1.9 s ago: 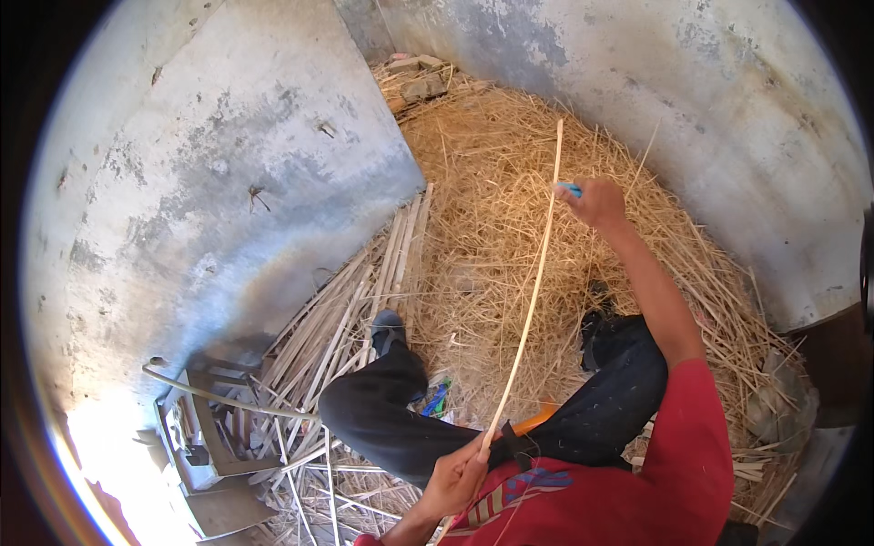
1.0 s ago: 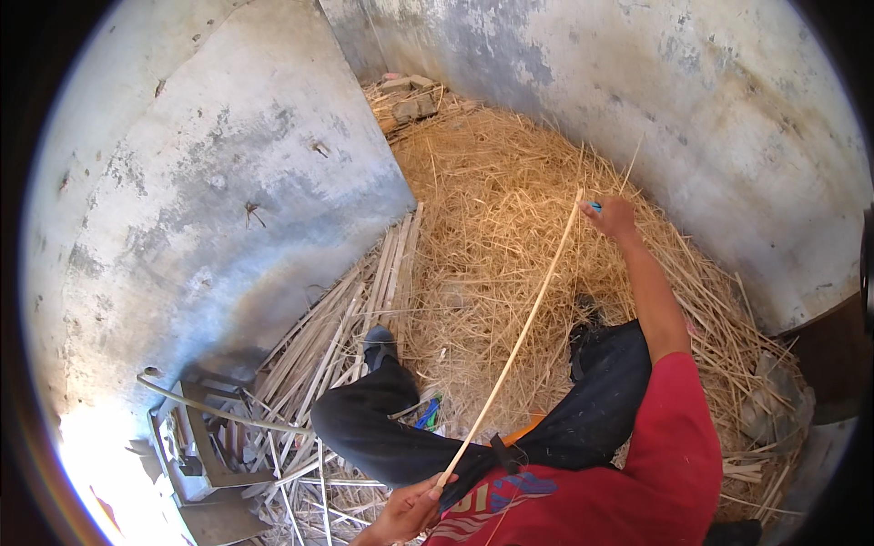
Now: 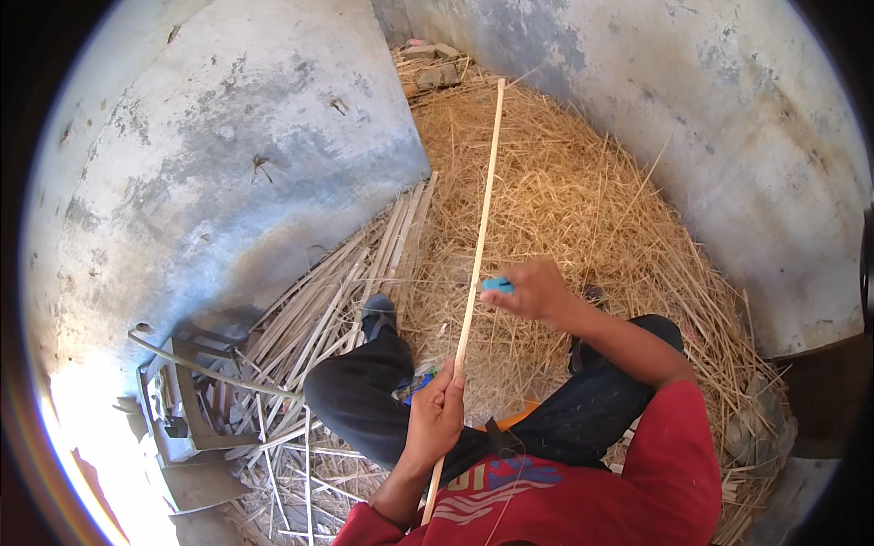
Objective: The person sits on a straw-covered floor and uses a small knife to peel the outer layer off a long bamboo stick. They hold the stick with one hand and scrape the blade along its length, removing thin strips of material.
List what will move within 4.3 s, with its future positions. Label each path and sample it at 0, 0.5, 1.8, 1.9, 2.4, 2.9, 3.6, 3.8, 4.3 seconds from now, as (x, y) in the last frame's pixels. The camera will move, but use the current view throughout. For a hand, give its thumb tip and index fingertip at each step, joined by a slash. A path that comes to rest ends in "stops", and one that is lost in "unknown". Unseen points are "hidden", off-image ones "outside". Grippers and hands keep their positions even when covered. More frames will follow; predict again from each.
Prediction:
long bamboo stick: (472, 293) (483, 288) (525, 323) (489, 308) (480, 283) (470, 283) (477, 288) (483, 290) (477, 283)
blue utility knife: (498, 285) (496, 310) (607, 198) (586, 206) (481, 320) (487, 323) (492, 292) (508, 260) (499, 269)
left hand: (461, 380)/(460, 357) (468, 387)/(466, 364) (458, 459)/(458, 433) (455, 434)/(451, 410) (461, 386)/(454, 361) (458, 379)/(448, 352) (463, 391)/(458, 367) (466, 391)/(469, 368) (468, 391)/(463, 364)
right hand: (477, 319)/(512, 302) (484, 321)/(522, 300) (610, 161)/(610, 202) (583, 181)/(587, 216) (471, 339)/(491, 310) (479, 337)/(510, 310) (485, 302)/(516, 284) (486, 296)/(516, 280) (494, 268)/(527, 257)

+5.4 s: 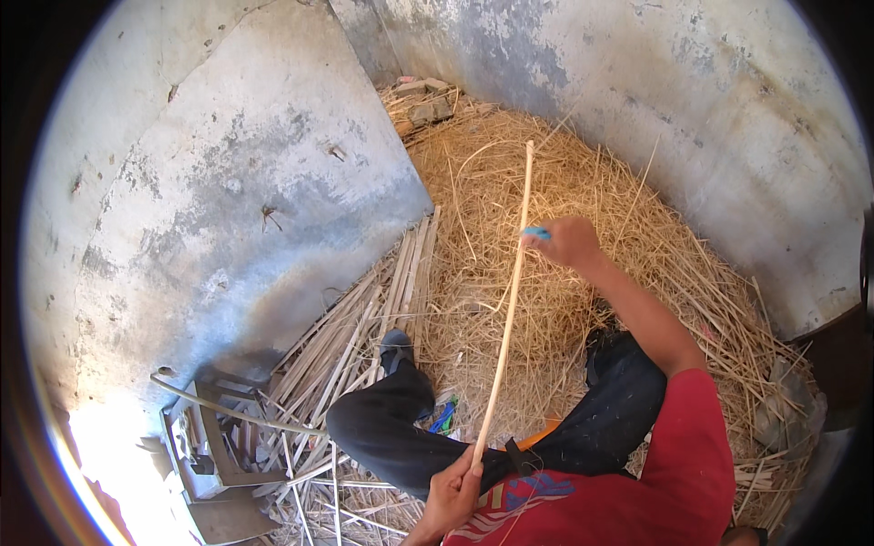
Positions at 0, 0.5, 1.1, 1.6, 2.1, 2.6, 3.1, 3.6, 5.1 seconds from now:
long bamboo stick: (509, 325) (546, 345) (481, 328) (481, 313) (487, 317) (488, 321) (499, 325) (499, 316) (483, 318)
blue utility knife: (537, 233) (599, 197) (504, 300) (501, 303) (510, 281) (509, 283) (525, 259) (524, 259) (507, 291)
left hand: (480, 468)/(484, 447) (487, 481)/(490, 461) (477, 406)/(472, 383) (476, 401)/(468, 378) (480, 419)/(473, 395) (482, 415)/(474, 392) (484, 419)/(476, 396) (482, 421)/(477, 401) (477, 403)/(467, 381)
right hand: (525, 238)/(554, 243) (592, 196)/(611, 226) (491, 325)/(521, 310) (490, 316)/(523, 293) (498, 295)/(527, 284) (499, 300)/(531, 291) (503, 286)/(534, 281) (502, 289)/(535, 277) (491, 325)/(523, 309)

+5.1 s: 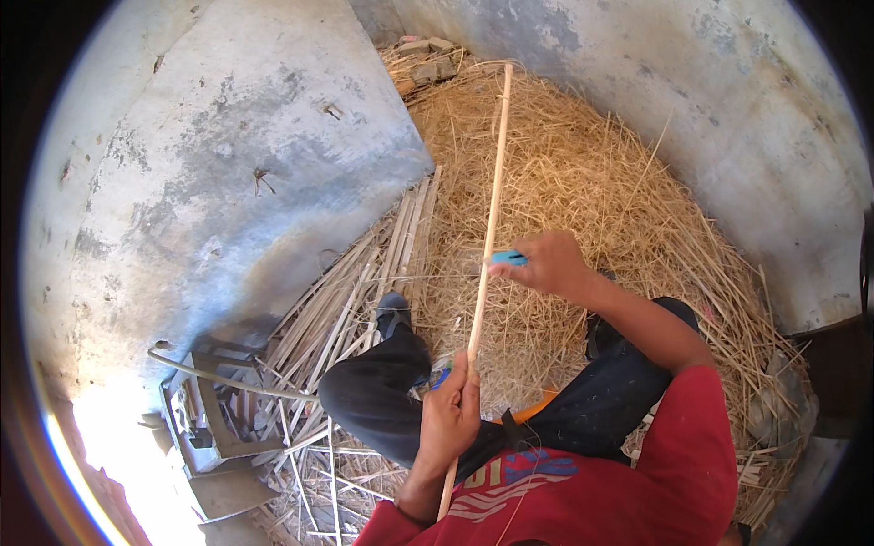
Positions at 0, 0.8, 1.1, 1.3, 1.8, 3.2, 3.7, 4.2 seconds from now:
long bamboo stick: (482, 287) (481, 281) (478, 284) (498, 285) (485, 289) (456, 294) (471, 291) (474, 282)
blue utility knife: (508, 258) (507, 269) (491, 325) (526, 221) (505, 257) (498, 319) (489, 337) (496, 289)
left hand: (473, 378)/(464, 353) (464, 382)/(475, 355) (464, 380)/(476, 352) (473, 391)/(482, 362) (471, 400)/(481, 374) (455, 401)/(448, 375) (462, 398)/(462, 369) (466, 399)/(467, 371)
right hand: (490, 294)/(525, 278) (490, 295)/(526, 276) (481, 349)/(514, 313) (499, 261)/(535, 251) (490, 283)/(523, 273) (490, 334)/(513, 311) (478, 347)/(507, 315) (485, 300)/(514, 277)

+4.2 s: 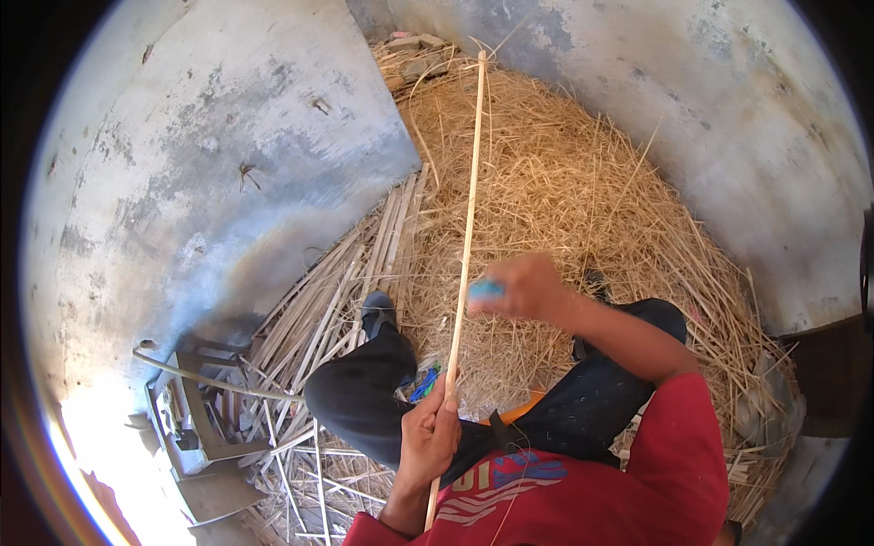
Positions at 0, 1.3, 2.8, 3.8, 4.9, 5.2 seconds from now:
long bamboo stick: (463, 284) (471, 291) (462, 299) (472, 269) (480, 272) (478, 274)
blue utility knife: (485, 291) (484, 337) (537, 212) (491, 303) (509, 238) (495, 294)
left hand: (455, 404)/(456, 375) (456, 422)/(452, 393) (446, 428)/(437, 401) (462, 388)/(452, 357) (464, 416)/(457, 386) (463, 428)/(453, 400)
right hand: (474, 303)/(503, 279) (472, 352)/(501, 317) (535, 205)/(551, 238) (477, 334)/(514, 291) (497, 263)/(532, 243) (484, 303)/(514, 278)

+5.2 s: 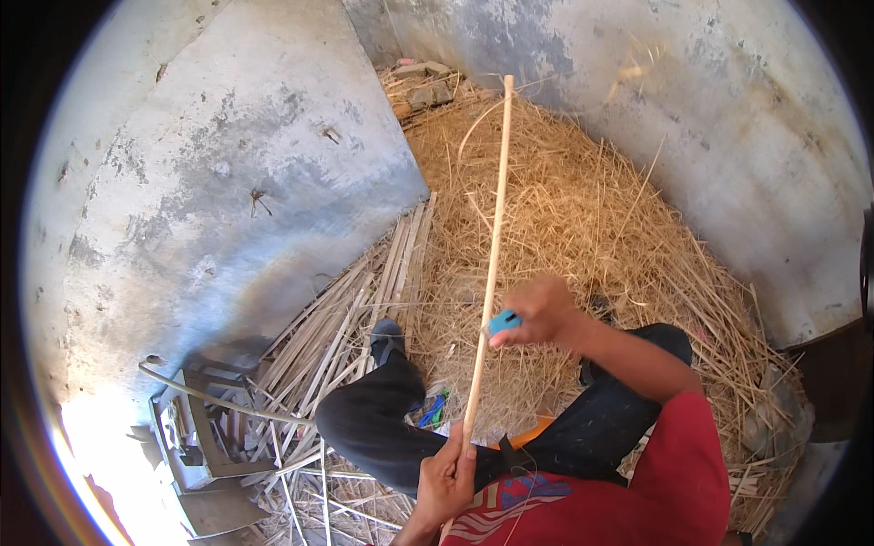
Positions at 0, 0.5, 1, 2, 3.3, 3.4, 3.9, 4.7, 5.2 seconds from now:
long bamboo stick: (488, 303) (538, 327) (530, 324) (492, 313) (554, 339) (556, 338) (522, 289) (476, 309) (475, 313)
blue utility knife: (504, 322) (589, 186) (592, 206) (518, 265) (611, 173) (602, 186) (535, 281) (494, 345) (490, 328)
left hand: (472, 451)/(462, 425) (485, 492)/(489, 469) (477, 481)/(477, 459) (475, 439)/(464, 411) (494, 500)/(490, 472) (496, 495)/(493, 468) (492, 431)/(487, 403) (468, 417)/(456, 388) (469, 416)/(458, 386)
right hand: (493, 331)/(522, 307) (577, 181)/(576, 182) (601, 165)/(597, 208) (503, 282)/(535, 277) (592, 162)/(601, 183) (599, 174)/(612, 198) (523, 301)/(554, 282) (482, 371)/(514, 341) (481, 351)/(522, 323)

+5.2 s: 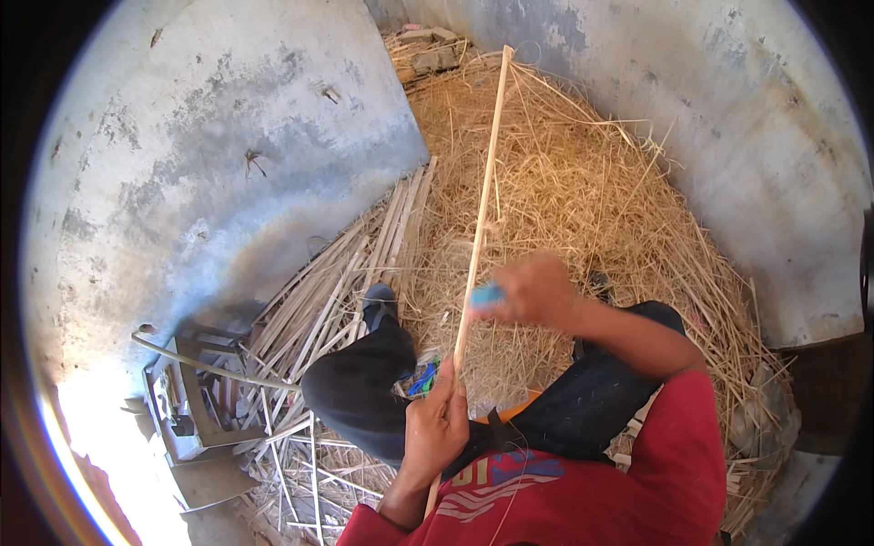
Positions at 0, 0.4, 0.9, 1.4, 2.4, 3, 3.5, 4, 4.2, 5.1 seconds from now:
long bamboo stick: (471, 280) (476, 278) (506, 286) (475, 284) (481, 289) (510, 286) (482, 287) (486, 294) (491, 294) (481, 295)
blue utility knife: (486, 296) (502, 258) (546, 193) (485, 323) (496, 299) (544, 209) (504, 281) (515, 240) (524, 233) (504, 271)
left hand: (460, 389)/(450, 356) (460, 391)/(450, 359) (474, 410)/(466, 379) (461, 402)/(451, 369) (463, 420)/(454, 389) (475, 433)/(468, 398) (458, 419)/(451, 387) (462, 421)/(453, 389) (466, 432)/(459, 400) (457, 438)/(449, 408)
right hand: (475, 320)/(520, 293) (482, 290)/(526, 268) (516, 218)/(551, 222) (477, 325)/(517, 299) (492, 299)/(527, 279) (527, 215)/(561, 219) (490, 291)/(527, 278) (494, 265)/(534, 260) (507, 243)/(542, 242) (493, 279)/(529, 267)

